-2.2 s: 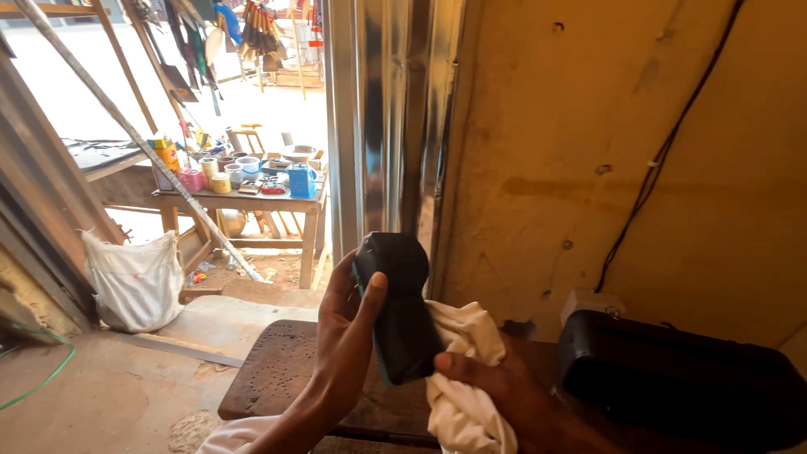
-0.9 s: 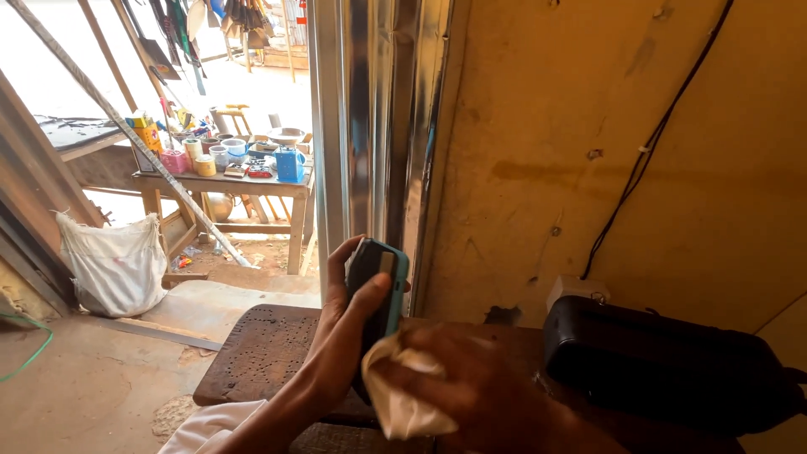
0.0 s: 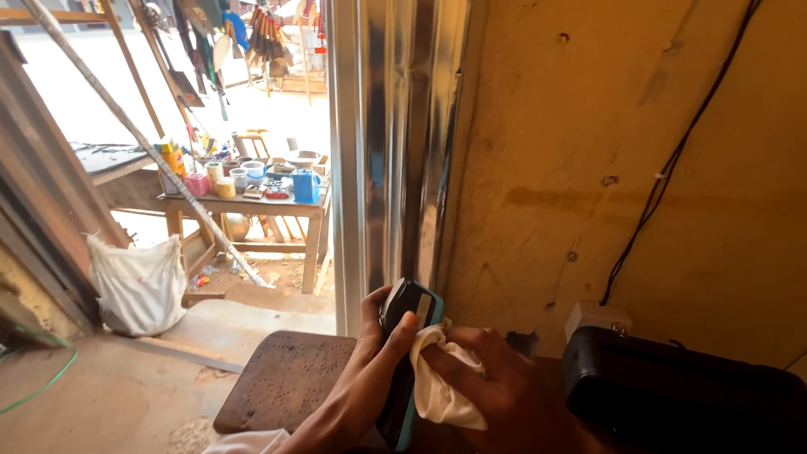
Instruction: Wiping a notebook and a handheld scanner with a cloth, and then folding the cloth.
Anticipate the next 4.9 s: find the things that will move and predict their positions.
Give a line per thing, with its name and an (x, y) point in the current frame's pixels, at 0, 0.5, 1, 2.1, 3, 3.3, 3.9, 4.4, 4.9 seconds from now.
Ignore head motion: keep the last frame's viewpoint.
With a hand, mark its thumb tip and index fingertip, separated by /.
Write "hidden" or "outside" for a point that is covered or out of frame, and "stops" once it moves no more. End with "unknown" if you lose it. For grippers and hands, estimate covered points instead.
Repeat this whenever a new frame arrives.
blue and black handheld scanner: (406, 359) (414, 372) (390, 348) (397, 352) (390, 363) (402, 355) (397, 360) stops
cream wiping cloth: (444, 381) (465, 356) (471, 363) (418, 408) (454, 358) (401, 401) (412, 385) (444, 373) (451, 367)
left hand: (407, 315)/(397, 288) (410, 322)/(400, 296) (350, 287)/(435, 317) (369, 304)/(419, 332) (371, 300)/(420, 326) (374, 304)/(417, 353) (375, 304)/(432, 338) (369, 301)/(436, 329) (363, 294)/(427, 329)
right hand: (435, 410)/(429, 345) (452, 392)/(450, 317) (451, 357)/(469, 308) (415, 443)/(415, 383) (462, 374)/(453, 318) (395, 450)/(383, 379) (416, 406)/(394, 369) (452, 392)/(427, 332) (463, 381)/(435, 331)

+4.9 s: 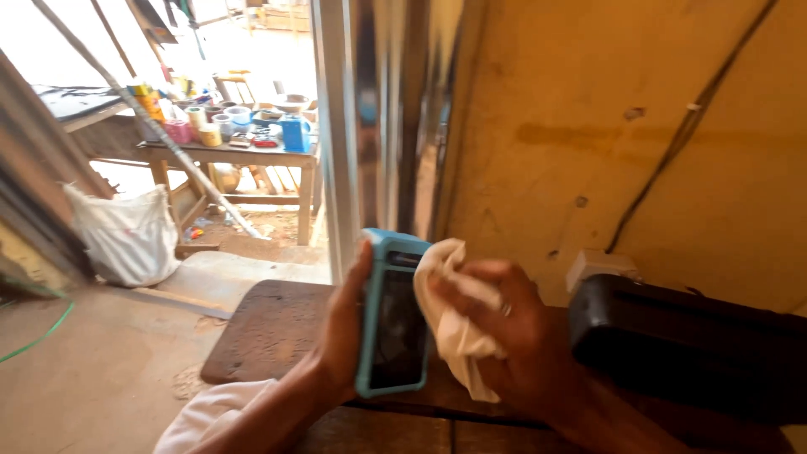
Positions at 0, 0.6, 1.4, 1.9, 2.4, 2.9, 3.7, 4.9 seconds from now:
blue and black handheld scanner: (395, 314) (399, 319) (396, 316) (396, 309) (396, 311) (392, 310) (394, 303) (372, 299)
cream wiping cloth: (456, 315) (468, 337) (458, 327) (457, 322) (456, 328) (469, 314) (446, 342) (453, 344)
left hand: (360, 241)/(430, 277) (351, 248)/(432, 284) (359, 247)/(431, 278) (360, 244)/(432, 275) (366, 245)/(438, 278) (356, 243)/(428, 280) (350, 242)/(423, 270) (305, 236)/(402, 245)
right hand: (470, 329)/(440, 279) (478, 341)/(443, 293) (464, 339)/(432, 282) (457, 339)/(432, 276) (462, 343)/(431, 280) (486, 329)/(468, 256) (453, 359)/(419, 308) (451, 355)/(429, 283)

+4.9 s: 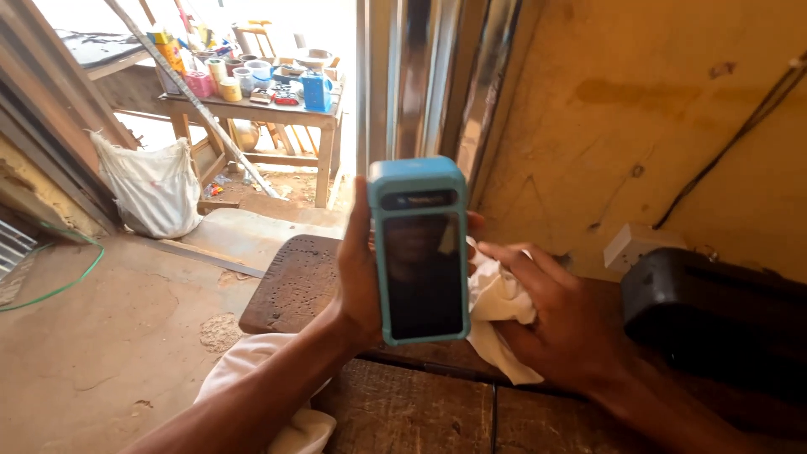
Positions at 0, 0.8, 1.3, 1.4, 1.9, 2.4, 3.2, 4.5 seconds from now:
blue and black handheld scanner: (421, 252) (433, 262) (459, 262) (456, 275) (465, 265) (414, 241) (448, 244) (412, 227)
cream wiping cloth: (499, 306) (504, 322) (462, 318) (489, 289) (447, 336) (507, 306) (341, 254) (318, 273)
left hand: (353, 181)/(457, 197) (378, 187)/(470, 218) (415, 192)/(485, 235) (429, 195)/(493, 238) (424, 198)/(482, 231) (336, 171)/(444, 176) (376, 176)/(492, 181) (334, 156)/(444, 168)
right hand: (496, 318)/(477, 241) (497, 318)/(489, 263) (461, 347)/(440, 312) (475, 326)/(466, 271) (446, 377)/(422, 345) (502, 288)/(516, 220) (494, 303)/(487, 264) (451, 295)/(448, 261)

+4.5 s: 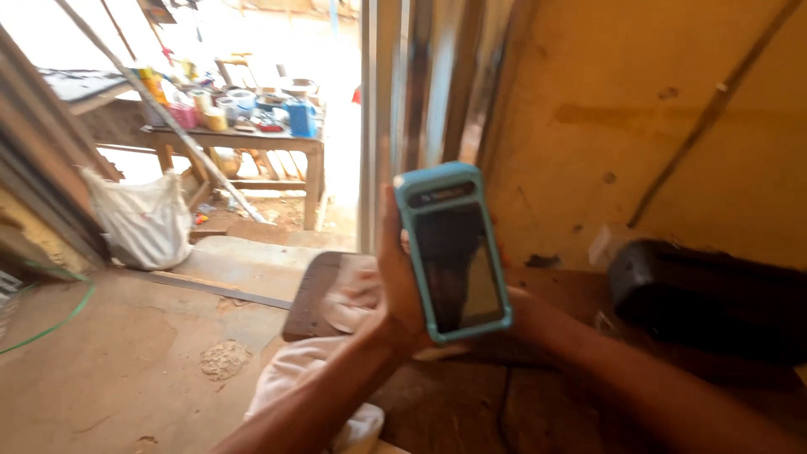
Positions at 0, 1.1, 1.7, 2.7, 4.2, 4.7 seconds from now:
blue and black handheld scanner: (453, 253) (492, 298) (470, 280) (472, 247) (475, 341) (483, 355)
cream wiping cloth: (356, 298) (553, 252) (529, 318) (400, 297) (600, 417) (600, 417)
left hand: (382, 192)/(480, 201) (452, 231)/(513, 270) (414, 216)/(493, 248) (402, 189)/(509, 208) (501, 262)/(495, 266) (495, 264)/(486, 272)
right hand: (480, 314)/(476, 283) (548, 277)/(547, 236) (511, 302)/(505, 279) (469, 362)/(450, 346) (553, 301)/(532, 284) (547, 307)/(519, 298)

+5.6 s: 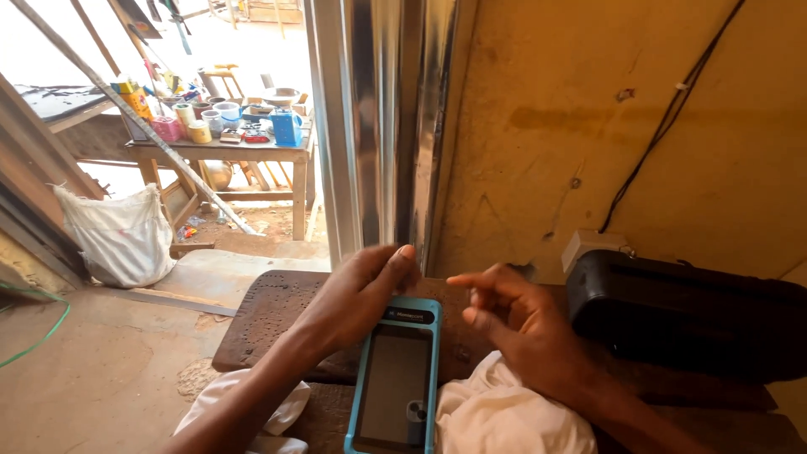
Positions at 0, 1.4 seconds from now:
left hand: (407, 249)/(408, 286) (476, 343)/(478, 315)
right hand: (468, 318)/(454, 287) (538, 321)/(486, 258)

